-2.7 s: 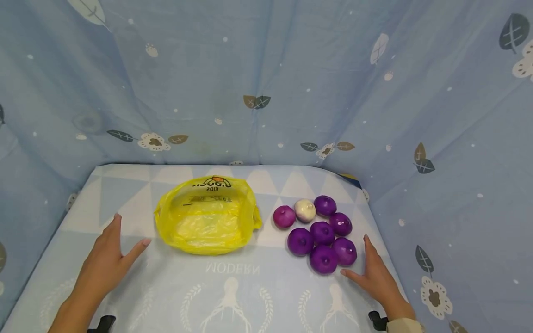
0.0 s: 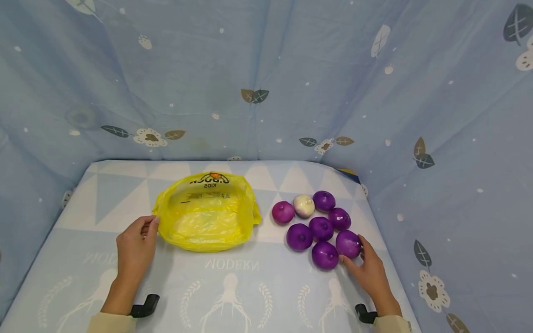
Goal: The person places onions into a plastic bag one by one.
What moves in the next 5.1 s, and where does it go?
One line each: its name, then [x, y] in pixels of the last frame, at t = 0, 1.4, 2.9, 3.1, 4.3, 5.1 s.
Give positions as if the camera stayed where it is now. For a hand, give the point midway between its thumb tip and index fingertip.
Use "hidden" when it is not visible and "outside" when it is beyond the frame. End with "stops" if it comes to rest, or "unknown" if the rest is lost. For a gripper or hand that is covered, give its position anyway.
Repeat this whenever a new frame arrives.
purple onion: [348, 244] [297, 220] [201, 201] [201, 198] [181, 197] [182, 197]
right hand: [348, 247] [297, 223] [201, 203] [199, 200] [179, 198] [185, 202]

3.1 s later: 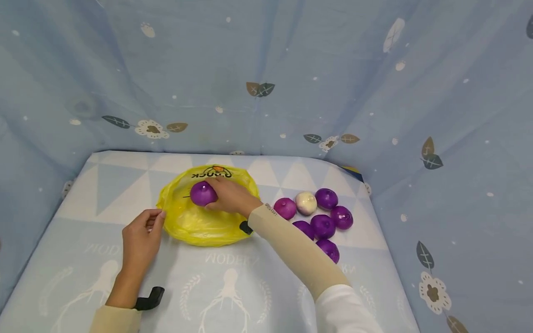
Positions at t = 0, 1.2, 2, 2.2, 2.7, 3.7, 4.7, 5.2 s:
purple onion: [202, 193] [183, 192] stops
right hand: [201, 195] [181, 193] [186, 197] [187, 197] [193, 199] [255, 226] [323, 246] [324, 251]

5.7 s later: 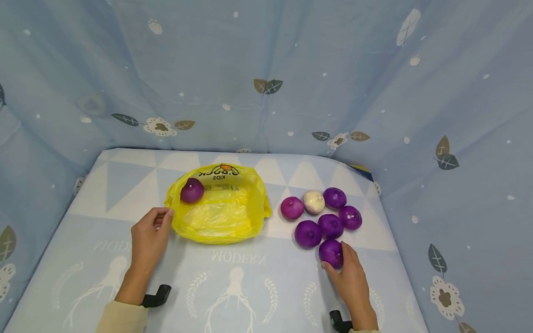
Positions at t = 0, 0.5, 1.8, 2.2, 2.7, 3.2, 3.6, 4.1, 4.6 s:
purple onion: [331, 253] [331, 254] [283, 219] [241, 212] [213, 205] [211, 190] [212, 187] [211, 182] [210, 182]
right hand: [331, 253] [331, 254] [283, 220] [240, 214] [212, 207] [211, 192] [211, 188] [212, 182] [211, 183]

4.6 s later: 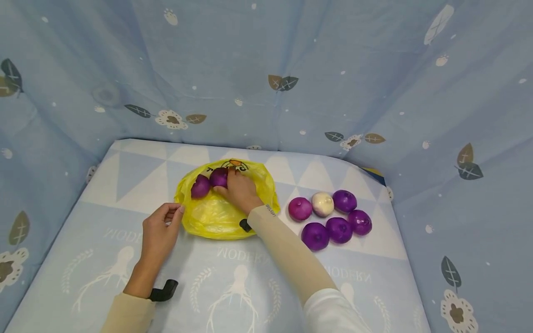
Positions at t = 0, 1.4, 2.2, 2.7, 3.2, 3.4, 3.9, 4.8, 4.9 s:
right hand: [220, 179] [225, 186] [252, 206] [287, 216] [303, 230] [309, 235] [313, 241] stops

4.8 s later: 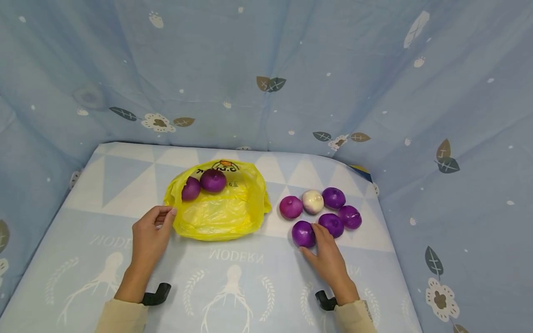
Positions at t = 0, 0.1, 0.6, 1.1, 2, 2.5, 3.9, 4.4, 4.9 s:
purple onion: [303, 234] [302, 234] [302, 235] [302, 234] [302, 234] [298, 231] [238, 216] [231, 205] [234, 197]
right hand: [305, 236] [304, 236] [302, 236] [301, 237] [302, 237] [298, 233] [240, 221] [234, 210] [237, 201]

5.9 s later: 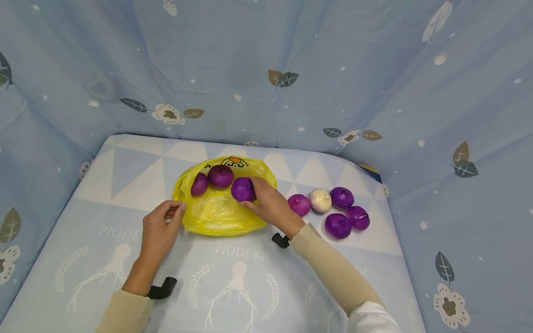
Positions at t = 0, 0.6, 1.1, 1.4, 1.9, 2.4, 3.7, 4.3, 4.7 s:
purple onion: [243, 190] [243, 184] [242, 180] [242, 180] [242, 178] [243, 177] stops
right hand: [243, 190] [242, 184] [241, 181] [242, 180] [243, 179] [244, 178] [250, 182] [252, 188] [256, 196]

